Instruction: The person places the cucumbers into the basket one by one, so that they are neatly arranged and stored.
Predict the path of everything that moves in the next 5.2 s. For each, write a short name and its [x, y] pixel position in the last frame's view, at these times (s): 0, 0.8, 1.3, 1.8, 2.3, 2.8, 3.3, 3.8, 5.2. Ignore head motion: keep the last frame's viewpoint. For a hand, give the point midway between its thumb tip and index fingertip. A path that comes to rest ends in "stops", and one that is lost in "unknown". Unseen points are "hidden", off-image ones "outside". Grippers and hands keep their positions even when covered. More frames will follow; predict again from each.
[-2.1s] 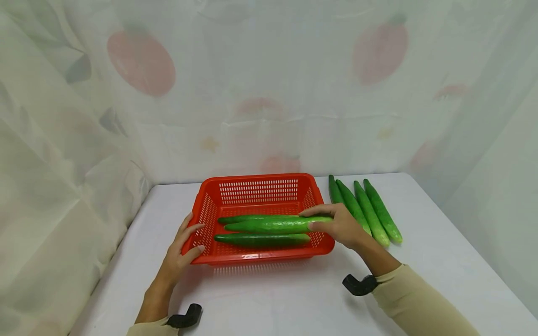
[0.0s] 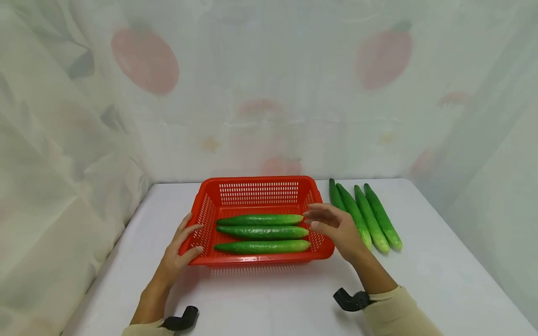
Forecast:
green cucumber: [382, 217] [382, 217] [382, 217] [382, 217] [382, 214] [382, 214] [385, 214] [391, 215] [386, 189]
right hand: [305, 217] [387, 199] [404, 205] [398, 215] [389, 225] [389, 227] [396, 227] [405, 227] [408, 205]

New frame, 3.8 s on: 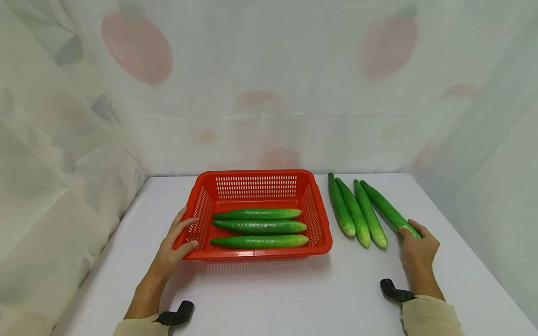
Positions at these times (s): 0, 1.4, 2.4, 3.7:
green cucumber: [390, 211] [387, 185] [338, 169] [263, 176]
right hand: [404, 223] [408, 201] [367, 181] [288, 171]

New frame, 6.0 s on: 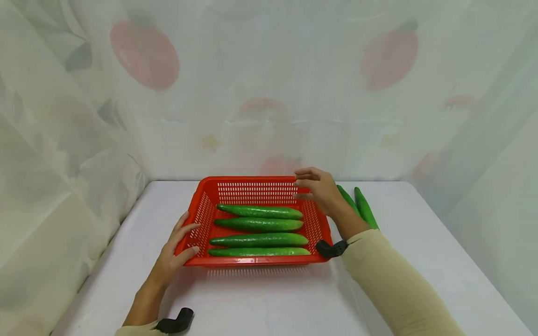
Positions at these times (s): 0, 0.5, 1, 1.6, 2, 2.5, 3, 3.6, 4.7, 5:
right hand: [290, 177] [311, 173] [340, 175] [368, 183] [382, 188] [393, 196] [395, 204] [390, 214] [378, 229] [374, 232]

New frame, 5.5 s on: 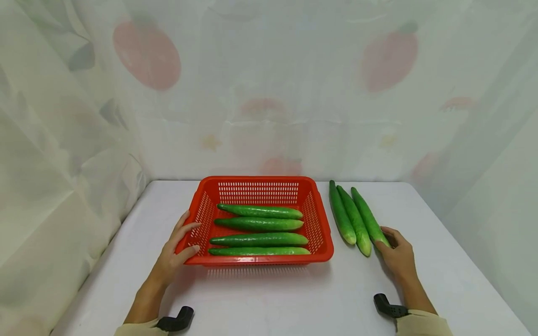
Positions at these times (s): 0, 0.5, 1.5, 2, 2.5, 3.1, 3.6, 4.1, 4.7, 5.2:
green cucumber: [371, 220] [376, 220] [387, 215] [384, 200] [360, 188] [325, 188] [305, 189] [285, 195] [267, 208] [263, 218]
right hand: [375, 234] [388, 234] [403, 229] [407, 215] [390, 199] [357, 193] [334, 193] [313, 195] [292, 200] [283, 207]

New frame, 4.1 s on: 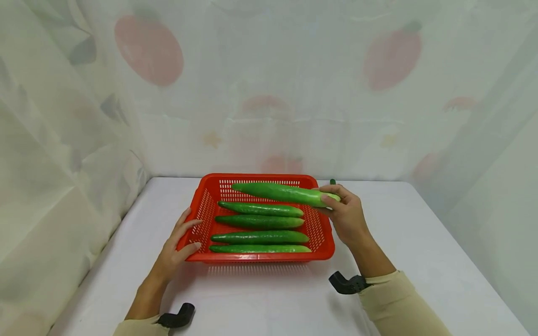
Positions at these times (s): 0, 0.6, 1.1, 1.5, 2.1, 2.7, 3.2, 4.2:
green cucumber: [286, 193] [268, 206] [264, 216] [263, 221] [259, 222] stops
right hand: [314, 193] [293, 199] [283, 206] [280, 211] [282, 211] [281, 211] [278, 212] [310, 193]

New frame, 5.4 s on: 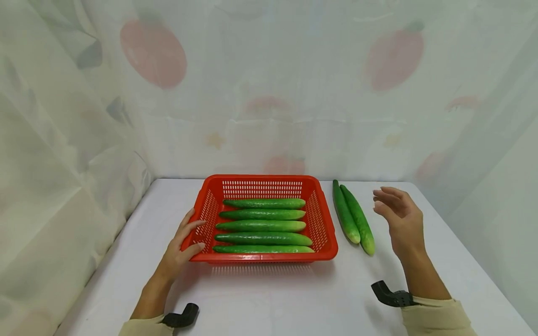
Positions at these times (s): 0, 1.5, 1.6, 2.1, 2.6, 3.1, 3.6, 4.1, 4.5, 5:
green cucumber: [360, 218] [360, 218] [359, 217] [362, 217] [361, 215] [364, 214] [374, 208] [376, 197] [371, 181] [351, 167]
right hand: [374, 196] [364, 225] [363, 227] [368, 228] [368, 228] [374, 228] [388, 223] [396, 210] [396, 196] [381, 178]

